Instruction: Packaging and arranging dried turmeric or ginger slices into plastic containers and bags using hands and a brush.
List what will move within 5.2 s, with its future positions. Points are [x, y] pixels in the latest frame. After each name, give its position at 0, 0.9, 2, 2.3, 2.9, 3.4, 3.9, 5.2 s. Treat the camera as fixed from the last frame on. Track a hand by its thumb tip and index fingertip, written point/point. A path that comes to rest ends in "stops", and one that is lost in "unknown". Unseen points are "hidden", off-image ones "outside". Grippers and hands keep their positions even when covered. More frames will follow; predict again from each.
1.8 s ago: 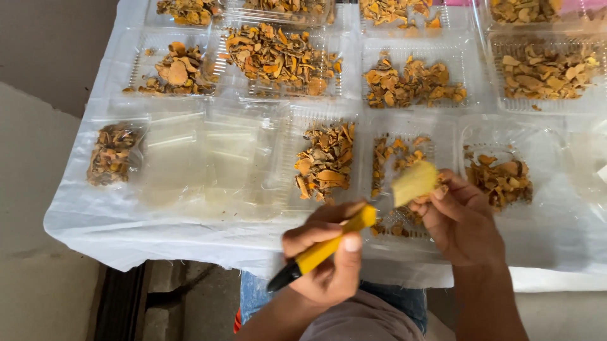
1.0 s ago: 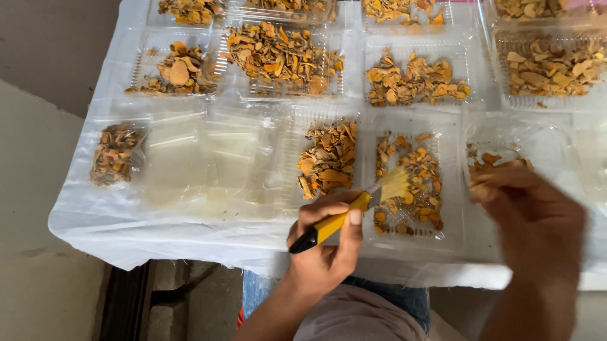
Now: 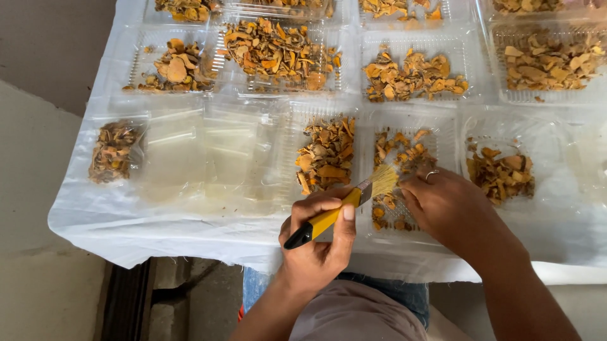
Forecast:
yellow paintbrush with black tip: [346, 204] [355, 211] [339, 208] [338, 210] [364, 224] [350, 212] [350, 215] [353, 216]
pinch of dried turmeric slices: hidden hidden hidden [381, 169] [419, 169] [494, 187] hidden hidden
left hand: [349, 212]/[335, 204] [361, 221]/[347, 213] [347, 219]/[333, 212] [346, 220]/[331, 214] [370, 237]/[355, 230] [356, 224]/[344, 218] [356, 225]/[342, 218] [357, 229]/[344, 221]
right hand: [404, 194]/[407, 194] [513, 181]/[522, 177] [389, 175]/[383, 161] [391, 165]/[394, 169] [422, 182]/[420, 174] [490, 190]/[502, 182] [401, 183]/[405, 180] [435, 225]/[435, 191]

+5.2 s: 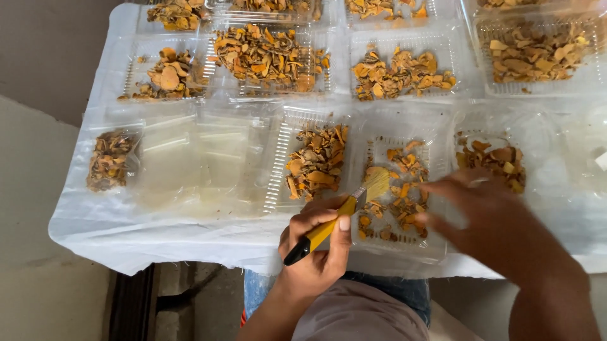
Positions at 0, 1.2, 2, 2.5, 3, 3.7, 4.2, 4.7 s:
yellow paintbrush with black tip: [342, 211] [355, 226] [331, 216] [321, 217] [323, 216] [350, 229] [346, 217] [348, 218]
pinch of dried turmeric slices: hidden [425, 183] [495, 173] hidden hidden hidden hidden hidden
pinch of dried turmeric slices: hidden hidden hidden hidden [383, 197] [457, 185] hidden hidden
left hand: [347, 224]/[333, 216] [358, 236]/[346, 225] [334, 228]/[320, 221] [325, 229]/[312, 223] [325, 228]/[312, 221] [354, 237]/[341, 230] [351, 225]/[343, 220] [355, 226]/[344, 221]
right hand: [427, 218]/[426, 185] [433, 189]/[429, 177] [497, 172]/[511, 168] [370, 222]/[377, 212] [385, 209]/[379, 202] [462, 182]/[463, 177] [436, 168]/[416, 144] [398, 187]/[377, 165]

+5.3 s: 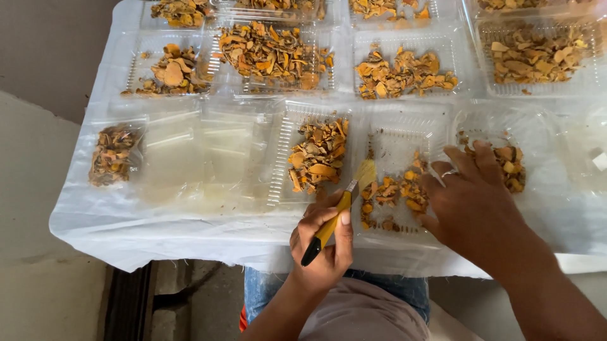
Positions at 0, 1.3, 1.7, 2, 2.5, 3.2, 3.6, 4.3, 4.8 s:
yellow paintbrush with black tip: [340, 207] [331, 210] [355, 227] [355, 228] [349, 220] [334, 204] [323, 207] [346, 218] [366, 218]
pinch of dried turmeric slices: hidden [389, 196] [425, 184] [422, 189] [427, 182] [497, 164] hidden hidden hidden
pinch of dried turmeric slices: hidden hidden hidden hidden hidden hidden [374, 198] [412, 176] [422, 176]
left hand: [347, 217]/[334, 214] [336, 222]/[322, 217] [354, 240]/[337, 230] [360, 238]/[345, 231] [350, 230]/[333, 223] [335, 215]/[322, 206] [325, 216]/[308, 209] [348, 227]/[331, 218] [366, 229]/[353, 221]
right hand: [421, 216]/[425, 180] [394, 205]/[393, 202] [428, 192]/[430, 177] [429, 192]/[425, 180] [434, 188]/[434, 181] [500, 167]/[507, 166] [380, 209]/[373, 193] [422, 179]/[418, 175] [429, 184]/[425, 175]

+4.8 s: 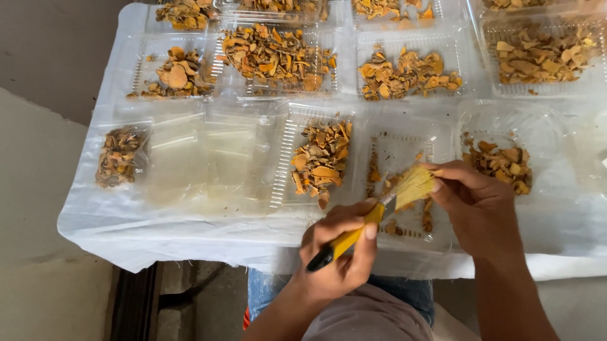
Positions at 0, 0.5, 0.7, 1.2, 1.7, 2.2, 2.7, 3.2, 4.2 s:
yellow paintbrush with black tip: [370, 219] [334, 206] [332, 204] [333, 199] [332, 200] [332, 200] [332, 201] [337, 210] [360, 227]
pinch of dried turmeric slices: [427, 176] [500, 165] hidden hidden hidden hidden hidden hidden hidden
pinch of dried turmeric slices: hidden hidden hidden hidden hidden [398, 196] [389, 196] [397, 188] [453, 172]
left hand: [370, 230]/[356, 221] [338, 216]/[323, 209] [337, 212]/[323, 207] [337, 209]/[323, 203] [336, 208]/[323, 202] [335, 209]/[322, 203] [336, 210]/[322, 205] [339, 221]/[325, 215] [367, 237]/[354, 231]
right hand: [433, 184]/[429, 175] [504, 164]/[516, 154] [457, 178]/[458, 154] [390, 206]/[378, 179] [372, 206]/[380, 190] [409, 213]/[399, 177] [393, 211]/[386, 193] [404, 197]/[400, 184] [459, 179]/[466, 166]

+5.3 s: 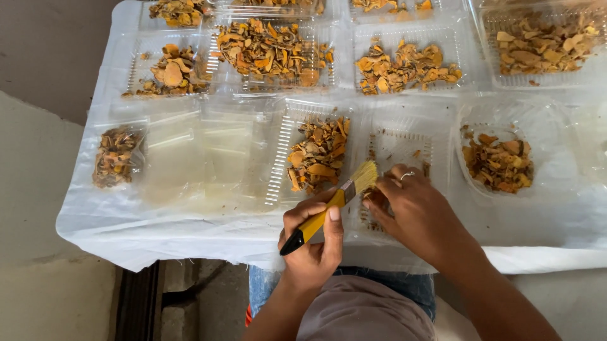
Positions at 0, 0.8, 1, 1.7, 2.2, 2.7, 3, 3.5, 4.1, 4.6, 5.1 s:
yellow paintbrush with black tip: [333, 204] [363, 220] [364, 229] [351, 213] [356, 211] [364, 214] [364, 215] [367, 213] [366, 209] [350, 218] [377, 221]
clear rectangular plastic tray of small turmeric pieces: [397, 179] [397, 179] [397, 179] [397, 179] [397, 179] [407, 180] [413, 184] [404, 173] stops
pinch of dried turmeric slices: [371, 193] [417, 174] [413, 174] [524, 165] hidden hidden hidden hidden hidden hidden hidden
pinch of dried turmeric slices: hidden hidden hidden hidden hidden hidden hidden [402, 176] [393, 180] [415, 170] [427, 168]
left hand: [337, 215]/[322, 208] [364, 234]/[349, 226] [372, 238]/[357, 231] [357, 227]/[343, 219] [364, 218]/[351, 214] [372, 223]/[360, 220] [371, 222]/[360, 220] [375, 219]/[365, 218] [375, 217]/[362, 216] [357, 234]/[346, 224] [383, 233]/[367, 228]
right hand: [368, 205]/[377, 187] [423, 177]/[416, 164] [419, 179]/[411, 164] [532, 164]/[538, 159] [417, 235]/[418, 153] [446, 203]/[430, 194] [436, 195]/[429, 192] [420, 215]/[404, 166] [396, 189]/[400, 191] [424, 173]/[418, 166] [437, 167]/[432, 161]

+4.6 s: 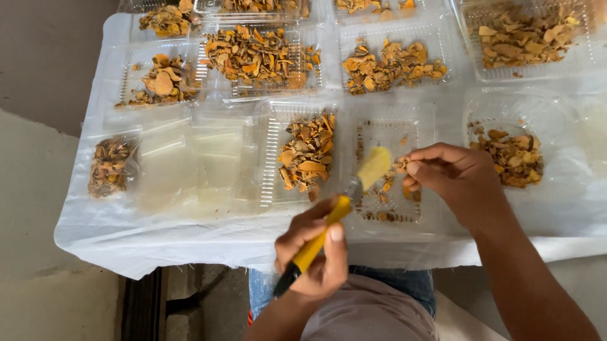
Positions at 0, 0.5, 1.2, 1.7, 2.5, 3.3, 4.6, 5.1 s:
yellow paintbrush with black tip: [335, 216] [362, 217] [335, 205] [346, 203] [346, 204] [347, 203] [334, 199] [337, 200]
pinch of dried turmeric slices: [402, 166] [414, 163] [500, 140] hidden hidden hidden hidden hidden
left hand: [342, 231]/[331, 222] [369, 229]/[353, 225] [342, 215]/[330, 211] [354, 214]/[344, 211] [353, 211]/[345, 209] [355, 211]/[346, 209] [341, 205]/[334, 205] [345, 206]/[338, 205]
right hand: [411, 169]/[405, 162] [424, 162]/[418, 157] [507, 136]/[507, 129] [417, 186]/[403, 157] [410, 179]/[395, 162] [420, 195]/[403, 195] [379, 177]/[363, 159] [364, 211]/[362, 192]

